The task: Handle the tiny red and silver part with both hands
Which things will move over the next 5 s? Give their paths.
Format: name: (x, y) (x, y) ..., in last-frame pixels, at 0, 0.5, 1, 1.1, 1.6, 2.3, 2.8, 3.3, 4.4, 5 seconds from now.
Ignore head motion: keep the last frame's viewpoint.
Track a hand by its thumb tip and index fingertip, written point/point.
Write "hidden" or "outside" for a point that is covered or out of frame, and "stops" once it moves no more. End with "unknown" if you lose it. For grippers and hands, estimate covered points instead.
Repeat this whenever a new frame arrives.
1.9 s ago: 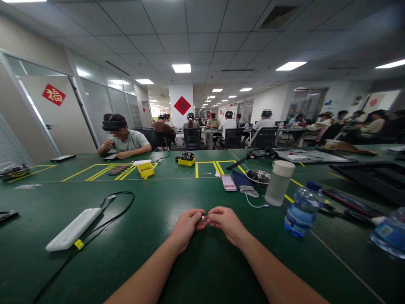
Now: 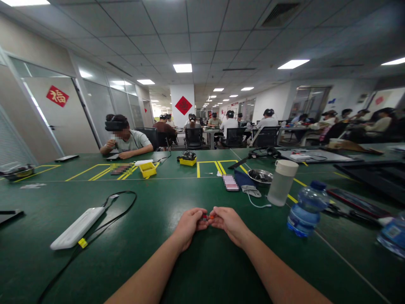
left hand: (204, 212)/(208, 212) (208, 217)/(208, 212) (206, 217)/(206, 212) (205, 217)/(206, 212) (205, 216)/(207, 213) (204, 218)/(207, 213) (204, 217)/(207, 213) (207, 219)/(209, 213) (208, 220)/(210, 214) (201, 214)/(207, 210)
right hand: (213, 207)/(211, 215) (211, 216)/(211, 215) (210, 213)/(211, 216) (212, 208)/(211, 215) (212, 212)/(211, 215) (211, 210)/(211, 216) (212, 212)/(210, 215) (209, 220)/(210, 215) (211, 219)/(210, 216) (217, 203)/(212, 212)

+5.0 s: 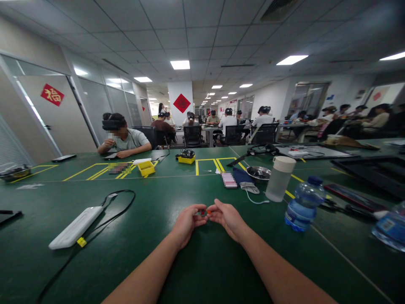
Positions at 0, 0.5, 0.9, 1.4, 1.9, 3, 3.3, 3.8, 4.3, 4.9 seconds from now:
tiny red and silver part: (203, 214) (206, 215) (205, 215) (205, 215) (205, 214) (205, 213) (206, 214) (205, 215) (205, 218) (206, 225)
left hand: (199, 211)/(205, 207) (206, 219)/(207, 211) (203, 214)/(205, 210) (205, 215)/(204, 208) (206, 218)/(206, 214) (205, 213)/(204, 209) (204, 213)/(204, 210) (206, 213)/(207, 211) (207, 217)/(207, 218) (208, 229)/(209, 219)
right hand: (215, 200)/(210, 209) (209, 216)/(208, 213) (207, 215)/(208, 214) (208, 216)/(207, 215) (209, 215)/(207, 207) (212, 208)/(210, 206) (210, 211)/(210, 208) (207, 216)/(207, 215) (206, 219)/(207, 217) (208, 235)/(198, 227)

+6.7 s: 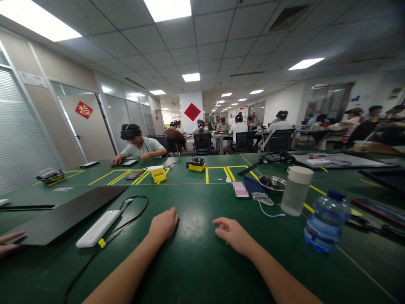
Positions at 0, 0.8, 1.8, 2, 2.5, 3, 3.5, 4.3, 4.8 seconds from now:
tiny red and silver part: hidden hidden (216, 235) (215, 235) (212, 227) stops
left hand: (179, 215)/(175, 217) (173, 217)/(169, 223) (212, 241)/(218, 227) (212, 237)/(217, 238) (207, 231)/(212, 228) (207, 230)/(211, 226) (208, 232)/(212, 228) stops
right hand: (216, 231)/(213, 225) (216, 230)/(213, 227) (222, 227)/(217, 223) (221, 239)/(221, 235) (215, 234)/(212, 226) (213, 229)/(211, 225) stops

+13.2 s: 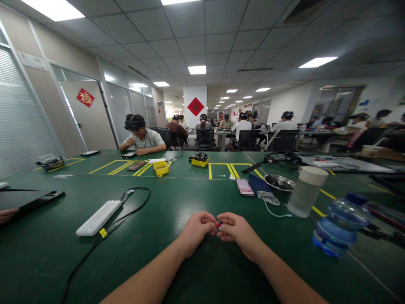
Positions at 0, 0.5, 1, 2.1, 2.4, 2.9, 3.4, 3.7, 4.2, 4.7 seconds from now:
left hand: (216, 228)/(217, 224) (216, 226)/(217, 223) (215, 226)/(216, 224) (214, 223)/(218, 222) (216, 224)/(215, 222) (215, 225)/(215, 219) (214, 220)/(213, 216) (214, 221)/(214, 217) (217, 225)/(217, 221) (218, 228)/(217, 225)

